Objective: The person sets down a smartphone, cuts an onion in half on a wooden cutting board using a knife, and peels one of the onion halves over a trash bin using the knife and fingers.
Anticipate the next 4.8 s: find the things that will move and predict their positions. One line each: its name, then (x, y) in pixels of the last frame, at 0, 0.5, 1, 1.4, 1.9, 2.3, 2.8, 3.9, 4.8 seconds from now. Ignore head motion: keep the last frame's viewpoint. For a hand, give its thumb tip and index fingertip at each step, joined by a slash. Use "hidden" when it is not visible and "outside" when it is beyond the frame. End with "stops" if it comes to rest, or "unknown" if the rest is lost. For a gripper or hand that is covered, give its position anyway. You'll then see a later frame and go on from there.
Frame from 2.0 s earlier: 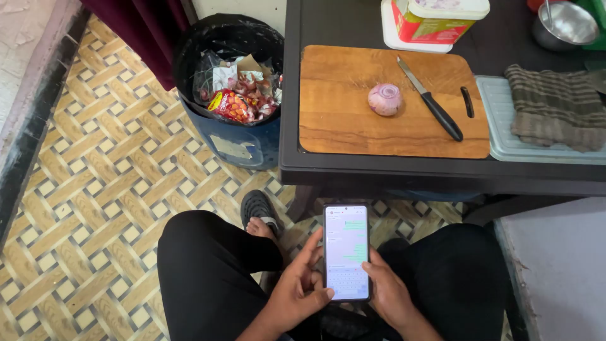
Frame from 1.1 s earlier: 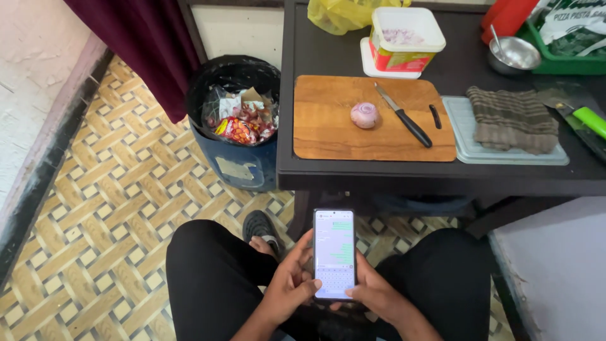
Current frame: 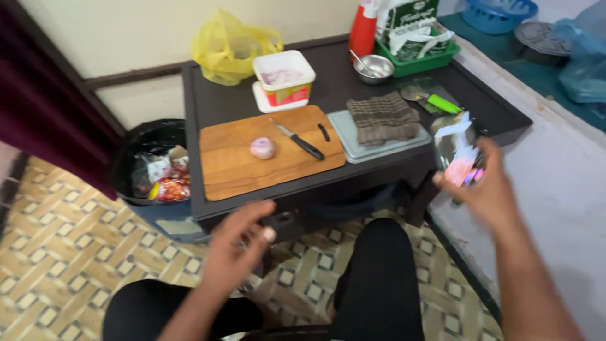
black smartphone: (458, 152) (492, 107) (498, 114) stops
small black-handled knife: (296, 139) (296, 139) (296, 139) (296, 139) (298, 139) (294, 156) (283, 157) (302, 193) hidden
red onion (whole, then one half): (262, 148) (262, 148) (257, 147) (264, 145) (269, 144) (267, 145) (267, 147) (265, 150) (235, 148)
left hand: (269, 232)/(268, 206) (272, 158)/(257, 131) (265, 159)/(252, 137) (268, 159)/(258, 133) (273, 152)/(260, 135) (272, 153)/(260, 138) (271, 156)/(262, 140) (269, 156)/(263, 142) (233, 156)/(234, 141)
right hand: (437, 182)/(483, 141) (483, 120)/(515, 112) (476, 121)/(505, 104) (380, 124)/(384, 112) (304, 150)/(311, 143) (299, 168)/(305, 156) (290, 171)/(296, 163) (313, 208)/(327, 211) (291, 156)/(286, 140)

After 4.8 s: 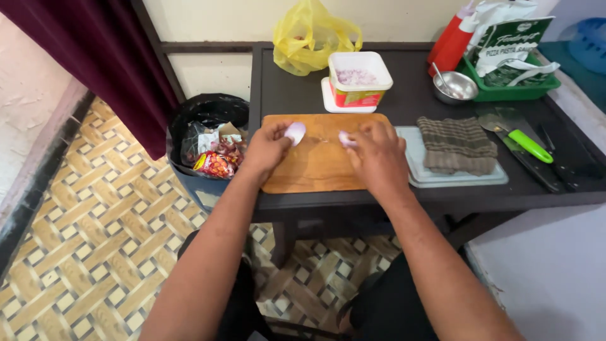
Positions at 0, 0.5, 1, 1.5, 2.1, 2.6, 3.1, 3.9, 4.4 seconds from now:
red onion (whole, then one half): (294, 133) (265, 106) (243, 108) (215, 107) (214, 108) (215, 110) (212, 110) (218, 112) (223, 116)
red onion half: (347, 139) (353, 138) (359, 136) stops
left hand: (291, 140)/(294, 126) (260, 113)/(264, 100) (243, 115)/(238, 97) (223, 116)/(215, 102) (217, 114)/(209, 100) (218, 116)/(209, 101) (216, 116)/(208, 100) (209, 111)/(207, 103) (212, 119)/(215, 108)
right hand: (351, 154)/(351, 137) (341, 140)/(343, 139) (356, 38)/(356, 32) (219, 100)/(217, 94) (221, 100)/(220, 98) (224, 106)/(224, 101) (223, 106)/(224, 102) (224, 103)/(227, 98) (239, 91)/(239, 88)

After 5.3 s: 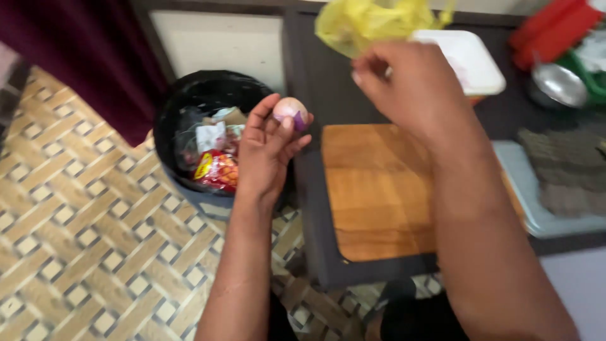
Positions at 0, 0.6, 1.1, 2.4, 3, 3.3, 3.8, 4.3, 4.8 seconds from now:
small black-handled knife: (501, 160) (535, 159) (259, 97) (213, 95) (225, 74) (223, 82) (198, 134) (203, 121) (199, 130)
red onion (whole, then one half): (291, 113) (384, 130) (228, 112) (204, 109) (234, 111) (218, 110) (188, 121) (197, 119) (197, 118)
left hand: (289, 119)/(279, 96) (377, 132)/(371, 111) (213, 118)/(213, 102) (184, 115)/(199, 98) (214, 113)/(227, 93) (199, 116)/(217, 101) (172, 129)/(195, 117) (180, 124)/(204, 117) (179, 125)/(201, 116)
right hand: (360, 80)/(363, 67) (506, 169)/(516, 161) (257, 103)/(263, 89) (237, 114)/(243, 91) (247, 94)/(255, 88) (241, 105)/(240, 70) (235, 143)/(226, 128) (242, 134)/(235, 117) (238, 141)/(231, 127)

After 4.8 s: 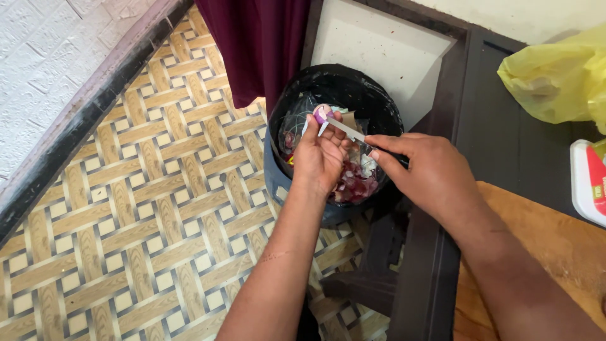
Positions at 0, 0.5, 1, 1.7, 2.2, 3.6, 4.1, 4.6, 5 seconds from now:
small black-handled knife: (364, 138) (359, 137) (359, 137) (347, 131) (382, 115) (401, 104) (388, 116) (368, 97) (360, 98)
red onion (whole, then one half): (323, 115) (319, 115) (319, 115) (315, 118) (346, 117) (367, 129) (347, 119) (351, 119) (347, 124)
left hand: (306, 115)/(327, 114) (305, 117)/(322, 114) (304, 117)/(322, 114) (301, 117)/(321, 113) (332, 117)/(339, 103) (353, 126)/(361, 104) (328, 118)/(349, 114) (335, 119)/(349, 110) (333, 119)/(350, 122)
right hand: (372, 156)/(368, 139) (369, 157)/(363, 137) (368, 157)/(363, 137) (361, 152)/(356, 135) (371, 133)/(386, 114) (400, 119)/(403, 119) (394, 136)/(395, 122) (360, 127)/(369, 108) (367, 116)/(372, 107)

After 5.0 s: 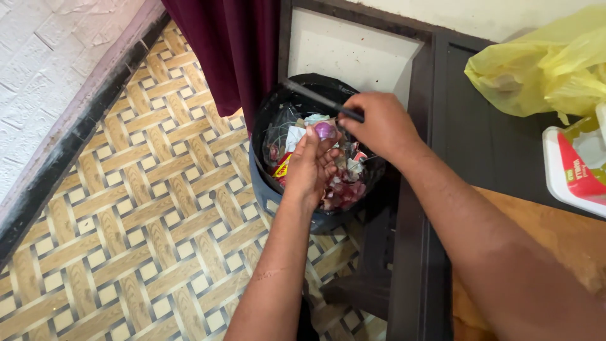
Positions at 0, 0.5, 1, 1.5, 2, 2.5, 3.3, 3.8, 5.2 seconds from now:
small black-handled knife: (333, 105) (334, 105) (313, 140) (310, 138) (308, 131) (315, 140) (293, 131) (316, 109) (324, 108)
red onion (whole, then one half): (324, 131) (305, 138) (269, 132) (269, 131) (278, 132) (272, 133) (287, 133) (307, 133) (315, 132)
left hand: (309, 128)/(327, 129) (288, 132)/(301, 122) (247, 133)/(270, 125) (247, 133)/(271, 125) (257, 131)/(284, 122) (249, 134)/(275, 127) (266, 131)/(293, 126) (289, 128)/(309, 118) (322, 143)/(304, 115)
right hand: (342, 122)/(345, 112) (332, 119)/(337, 101) (329, 155)/(316, 137) (325, 154)/(312, 136) (328, 148)/(313, 130) (329, 155)/(315, 139) (315, 149)/(302, 132) (318, 135)/(325, 111) (330, 134)/(332, 121)

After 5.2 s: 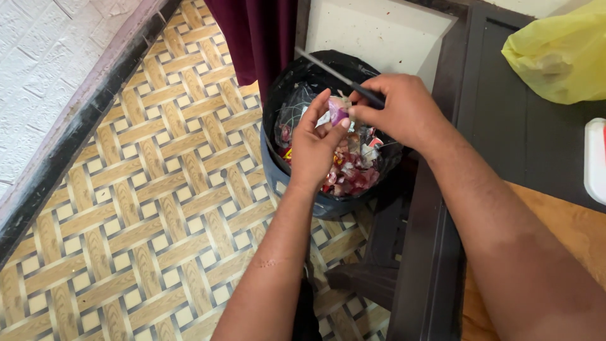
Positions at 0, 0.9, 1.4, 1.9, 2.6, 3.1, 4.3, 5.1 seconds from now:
small black-handled knife: (350, 83) (358, 84) (349, 116) (346, 113) (333, 107) (344, 115) (345, 108) (338, 100)
red onion (whole, then one half): (339, 110) (317, 105) (296, 108) (295, 110) (309, 111) (297, 108) (297, 105) (307, 102)
left hand: (345, 122)/(328, 90) (311, 110)/(309, 93) (280, 107)/(298, 101) (280, 107)/(293, 95) (297, 107)/(310, 98) (289, 109)/(288, 92) (293, 106)/(288, 87) (303, 105)/(297, 85)
right hand: (355, 112)/(359, 98) (360, 101)/(362, 76) (355, 131)/(344, 109) (357, 128)/(346, 107) (345, 125)/(333, 104) (357, 128)/(344, 109) (357, 123)/(345, 102) (354, 118)/(341, 99)

